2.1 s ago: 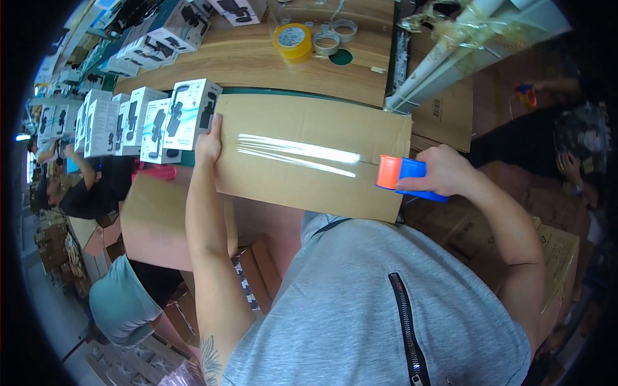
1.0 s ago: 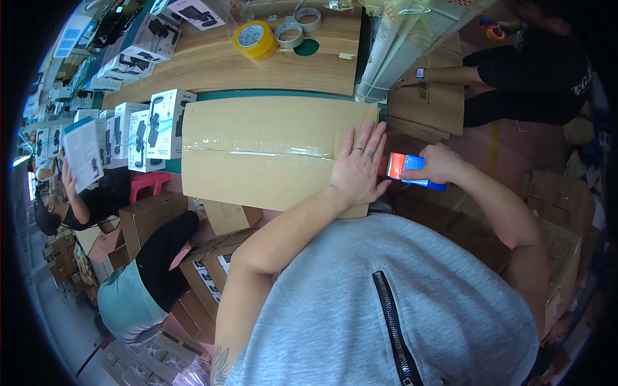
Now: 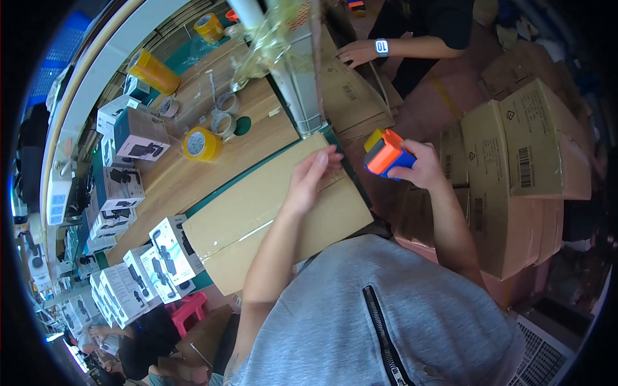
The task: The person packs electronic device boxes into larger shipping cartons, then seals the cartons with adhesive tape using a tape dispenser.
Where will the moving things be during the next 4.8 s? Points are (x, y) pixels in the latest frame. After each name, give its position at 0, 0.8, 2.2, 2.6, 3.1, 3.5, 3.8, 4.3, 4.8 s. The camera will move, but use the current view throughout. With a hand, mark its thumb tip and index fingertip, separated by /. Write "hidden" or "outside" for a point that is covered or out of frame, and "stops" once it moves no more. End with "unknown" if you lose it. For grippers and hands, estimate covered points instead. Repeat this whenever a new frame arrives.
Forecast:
orange and blue tape dispenser: (388, 155) (382, 223) (393, 254) (388, 286) (409, 245) (440, 192) (401, 213) (313, 252) (279, 273)
brown shipping carton: (275, 214) (287, 201) (293, 209) (279, 190) (277, 207) (313, 193) (319, 186) (313, 194) (313, 194)
left hand: (330, 156)/(340, 150) (322, 112)/(318, 116) (363, 163)/(333, 148) (368, 237)/(364, 218) (203, 212)/(187, 204) (244, 200)/(210, 197) (249, 189)/(217, 184) (255, 247)/(286, 219) (251, 259)/(269, 240)
right hand: (386, 172)/(395, 150) (375, 225)/(388, 236) (383, 253)/(401, 258) (387, 274)/(392, 289) (409, 240)/(407, 246) (432, 198)/(439, 189) (396, 241)/(405, 203) (300, 278)/(327, 253) (272, 290)/(290, 279)

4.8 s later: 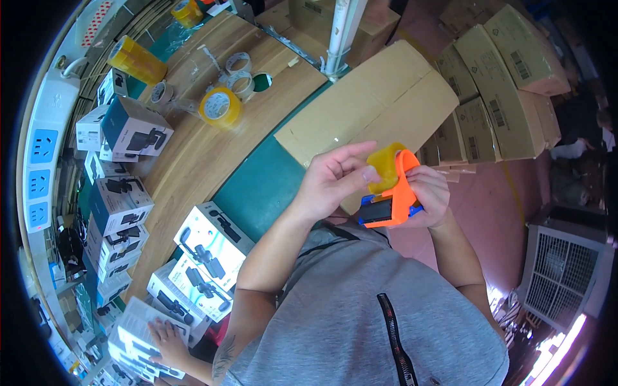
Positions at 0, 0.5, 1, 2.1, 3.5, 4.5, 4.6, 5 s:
orange and blue tape dispenser: (389, 188) (383, 194) (367, 219) (364, 229) (369, 222) (443, 202) (448, 182) (314, 69)
brown shipping carton: (372, 116) (372, 116) (372, 116) (372, 116) (366, 132) (376, 123) (374, 122) (376, 118)
left hand: (368, 171)/(377, 146) (360, 186)/(361, 169) (335, 180)/(332, 167) (272, 123)/(261, 115) (273, 105)/(277, 111) (374, 201)/(355, 179) (357, 188)/(329, 167) (272, 125)/(267, 128)
right hand: (386, 213)/(405, 188) (376, 225)/(397, 196) (364, 231)/(383, 222) (359, 234)/(374, 234) (364, 236)/(384, 229) (435, 200)/(447, 202) (443, 184)/(454, 181) (330, 90)/(325, 72)

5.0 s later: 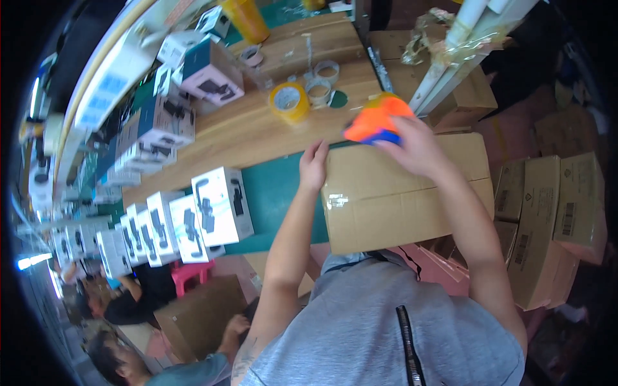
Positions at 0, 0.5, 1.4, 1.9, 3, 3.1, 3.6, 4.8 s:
orange and blue tape dispenser: (380, 121) (337, 123) stops
brown shipping carton: (406, 193) (408, 185) (560, 317) (576, 252) (555, 309) (549, 309) (556, 295) (556, 295)
left hand: (323, 144)/(320, 143) (320, 196)/(316, 185) (504, 381)/(520, 325) (566, 328)/(585, 289) (531, 311)/(545, 288) (472, 307)/(482, 290) (305, 316)/(304, 315) (358, 354)/(366, 353)
right hand: (382, 146)/(388, 128) (426, 144)/(438, 136) unknown

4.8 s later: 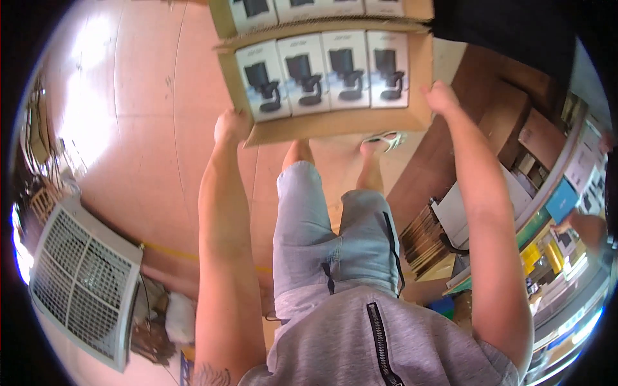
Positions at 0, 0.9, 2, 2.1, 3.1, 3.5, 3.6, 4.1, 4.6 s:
orange and blue tape dispenser: (507, 269) (507, 269) (507, 269) (507, 269) (507, 269) (507, 269) (507, 269) (509, 261) (521, 292)
brown shipping carton with device boxes: (326, 85) (357, 80) (499, 295) (505, 288) (528, 274) (519, 269) (518, 264) stops
left hand: (247, 107)/(241, 119) (209, 108)/(201, 116) (540, 262)/(544, 250) (546, 254)/(549, 242) (529, 254)/(543, 247) (532, 248)/(546, 240) (532, 247)/(547, 239) (542, 240)/(559, 228) (545, 237)/(559, 223)
right hand: (422, 90)/(434, 95) (452, 112)/(449, 104) (452, 329)/(444, 329) (460, 320)/(452, 321) (520, 304)/(519, 301) (504, 291)/(507, 292) (502, 296)/(504, 301) (507, 264)/(509, 265) (525, 296)/(523, 291)

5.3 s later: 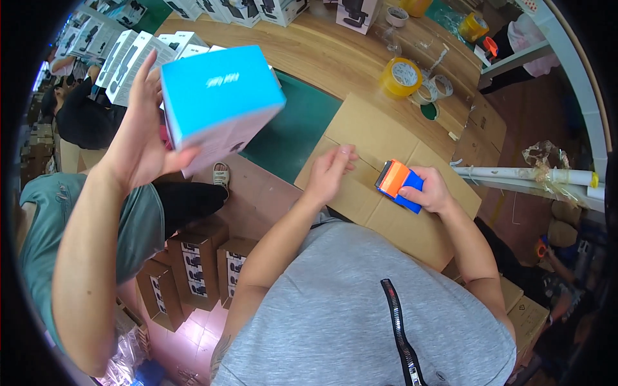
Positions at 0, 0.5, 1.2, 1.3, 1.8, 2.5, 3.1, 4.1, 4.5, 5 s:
orange and blue tape dispenser: (401, 185) (402, 188) (403, 181) (407, 192) (411, 191) (410, 189) (402, 188) (444, 218) (471, 242) (477, 250)
brown shipping carton with device boxes: (388, 183) (388, 183) (388, 183) (388, 183) (388, 183) (389, 180) (403, 189) (401, 194) (406, 195) (411, 201)
left hand: (343, 145)/(345, 138) (382, 169)/(381, 175) (338, 129)/(336, 136) (328, 123)/(325, 130) (316, 118)/(309, 122) (324, 117)/(307, 112) (346, 122)/(312, 101) (415, 177)/(398, 138) (444, 203)/(442, 169) (452, 215)/(447, 173)
right hand: (398, 192)/(401, 187) (399, 197)/(402, 188) (395, 183)/(412, 188) (401, 191)/(419, 197) (402, 192)/(418, 196) (400, 191)/(420, 191) (403, 212)/(392, 169) (449, 231)/(437, 209) (473, 254)/(463, 232) (478, 263)/(470, 239)

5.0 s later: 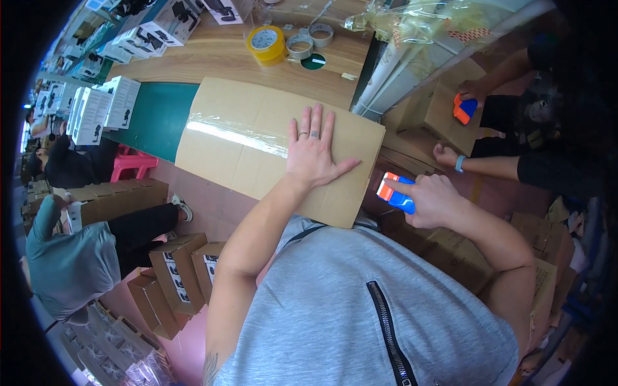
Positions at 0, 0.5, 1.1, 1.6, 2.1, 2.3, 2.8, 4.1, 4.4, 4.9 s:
orange and blue tape dispenser: (397, 193) (385, 190) (421, 199) (422, 182) (368, 211) (355, 222) (346, 227) (321, 272) (317, 259) (307, 291)
brown shipping carton with device boxes: (280, 152) (284, 150) (271, 145) (282, 148) (274, 156) (274, 156) (274, 156) (291, 158) (286, 165) (288, 146)
left hand: (355, 158)/(328, 111) (368, 172)/(346, 116) (362, 173)/(381, 142) (364, 121)/(345, 115) (346, 132)/(359, 155) (355, 140)/(357, 188) (379, 147)/(376, 142) (384, 137)/(377, 121) (374, 165)/(380, 149) (311, 254)/(325, 233)
right hand: (415, 214)/(393, 184) (400, 209)/(384, 186) (414, 198)/(414, 189) (420, 189)/(444, 166) (359, 237)/(391, 209) (348, 247)/(362, 215) (324, 245)/(361, 216) (304, 286)/(333, 263) (304, 273)/(323, 254) (306, 285)/(327, 278)

